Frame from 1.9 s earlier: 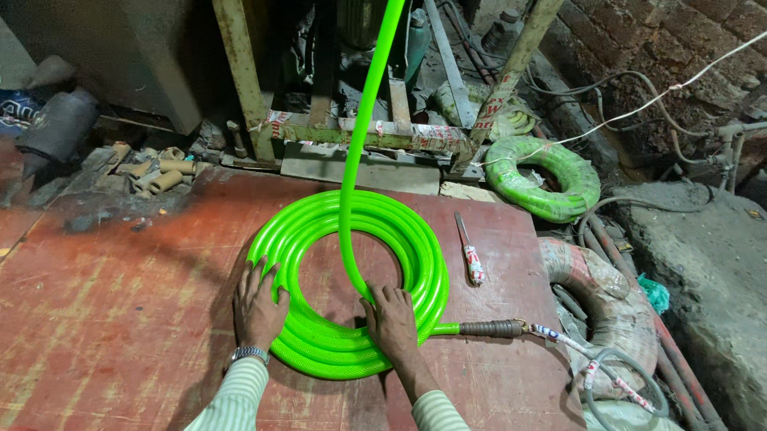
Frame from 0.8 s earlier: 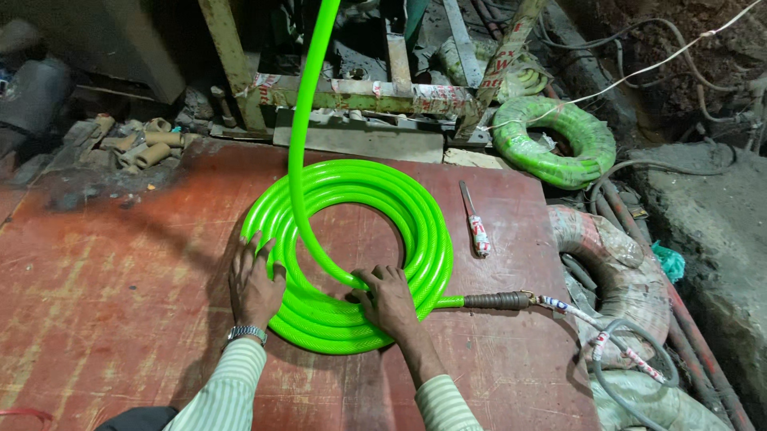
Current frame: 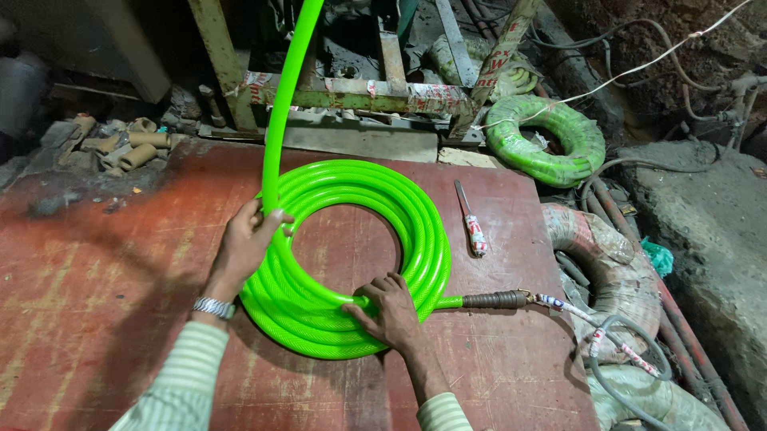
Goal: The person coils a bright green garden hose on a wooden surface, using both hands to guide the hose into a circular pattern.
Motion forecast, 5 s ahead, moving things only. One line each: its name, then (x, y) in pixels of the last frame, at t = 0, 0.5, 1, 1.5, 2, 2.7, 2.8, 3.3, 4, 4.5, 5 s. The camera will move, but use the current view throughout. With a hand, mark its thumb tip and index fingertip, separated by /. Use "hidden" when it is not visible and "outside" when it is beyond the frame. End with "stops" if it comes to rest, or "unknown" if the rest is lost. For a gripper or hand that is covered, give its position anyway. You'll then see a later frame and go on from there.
bright green garden hose: (345, 257) (339, 255) (335, 255) (338, 257) (339, 257) (342, 258) (343, 258) (335, 251) (331, 249) (323, 255) (333, 257)
left hand: (283, 214)/(280, 198) (268, 244)/(263, 230) (276, 245)/(262, 226) (276, 244)/(262, 221) (277, 250)/(263, 225) (282, 253)/(268, 226) (283, 253)/(269, 224) (285, 252)/(285, 225) (285, 251)/(284, 228) (281, 254)/(285, 234) (276, 252)/(282, 234)
right hand: (344, 308)/(355, 298) (350, 311)/(353, 301) (346, 314)/(354, 305) (325, 315)/(324, 302) (326, 313)/(323, 305) (315, 287)/(314, 288) (334, 224)/(317, 211) outside outside (481, 128)/(469, 126) (457, 175)/(466, 162)

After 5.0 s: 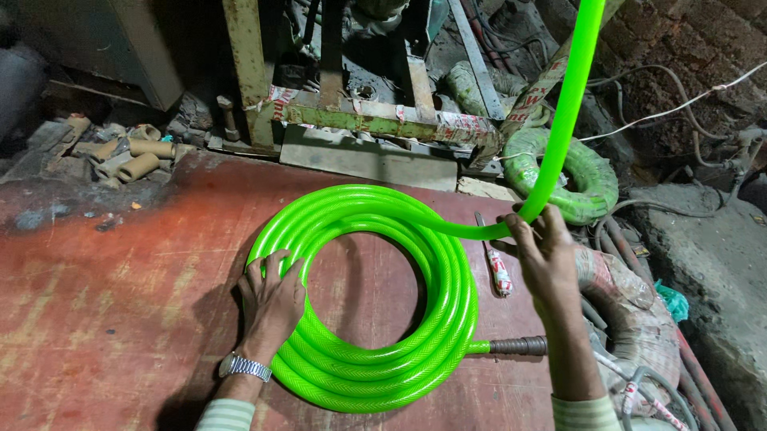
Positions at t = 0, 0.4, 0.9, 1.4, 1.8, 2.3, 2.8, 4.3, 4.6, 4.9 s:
left hand: (293, 284)/(300, 264) (297, 286)/(301, 266) (295, 288)/(302, 263) (296, 287)/(301, 263) (301, 289)/(305, 264) (301, 286)/(303, 263) (257, 255)/(258, 231) (332, 265)/(335, 257) (335, 276)/(335, 267) (338, 279)/(339, 270)
right hand: (510, 218)/(517, 204) (491, 231)/(497, 223) (469, 251)/(473, 250) (459, 266)/(467, 266) (462, 276)/(470, 266) (448, 288)/(454, 276) (440, 296)/(450, 282) (388, 313)/(387, 288) (402, 327)/(384, 295) (417, 332)/(390, 298)

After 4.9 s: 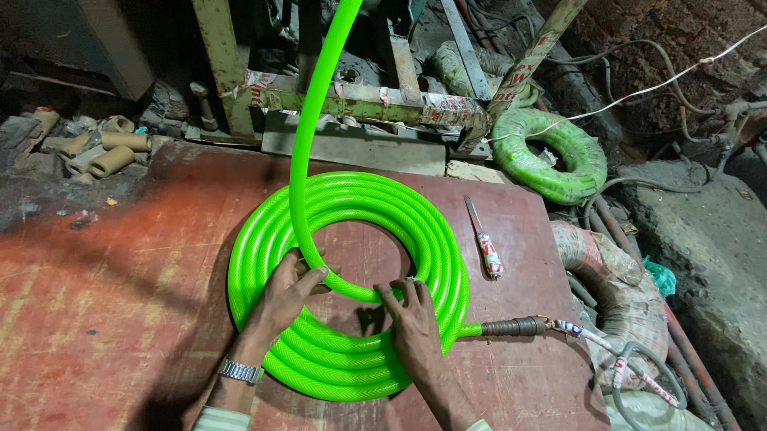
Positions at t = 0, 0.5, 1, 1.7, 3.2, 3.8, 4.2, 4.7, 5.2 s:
left hand: (324, 269)/(326, 260) (314, 259)/(311, 256) (307, 255)/(306, 255) (295, 262)/(284, 235) (299, 271)/(288, 242) (292, 275)/(298, 251) (293, 277)/(299, 254) stops
right hand: (408, 318)/(379, 285) (398, 321)/(385, 300) (365, 331)/(348, 301) (365, 341)/(352, 323) outside (500, 98)/(490, 90) (488, 149)/(497, 143) (475, 181)/(488, 175) (467, 206)/(475, 201)

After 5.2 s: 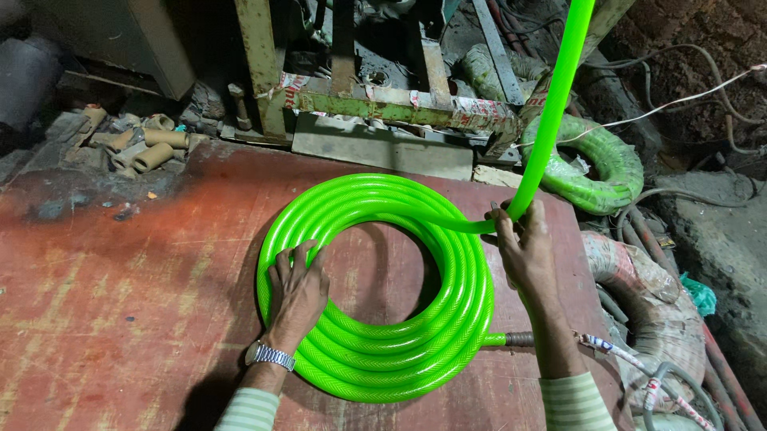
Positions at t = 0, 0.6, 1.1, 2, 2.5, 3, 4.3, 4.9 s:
left hand: (320, 279)/(324, 252) (318, 276)/(323, 250) (318, 275)/(324, 252) (309, 267)/(319, 242) (322, 270)/(325, 254) (342, 267)/(346, 254) (355, 266)/(361, 237) (351, 257)/(349, 227)
right hand: (499, 211)/(507, 206) (487, 239)/(495, 237) (475, 255)/(482, 253) (454, 284)/(465, 274) (450, 292)/(462, 281) (446, 295)/(449, 287) (454, 275)/(460, 265) (445, 282)/(458, 271)

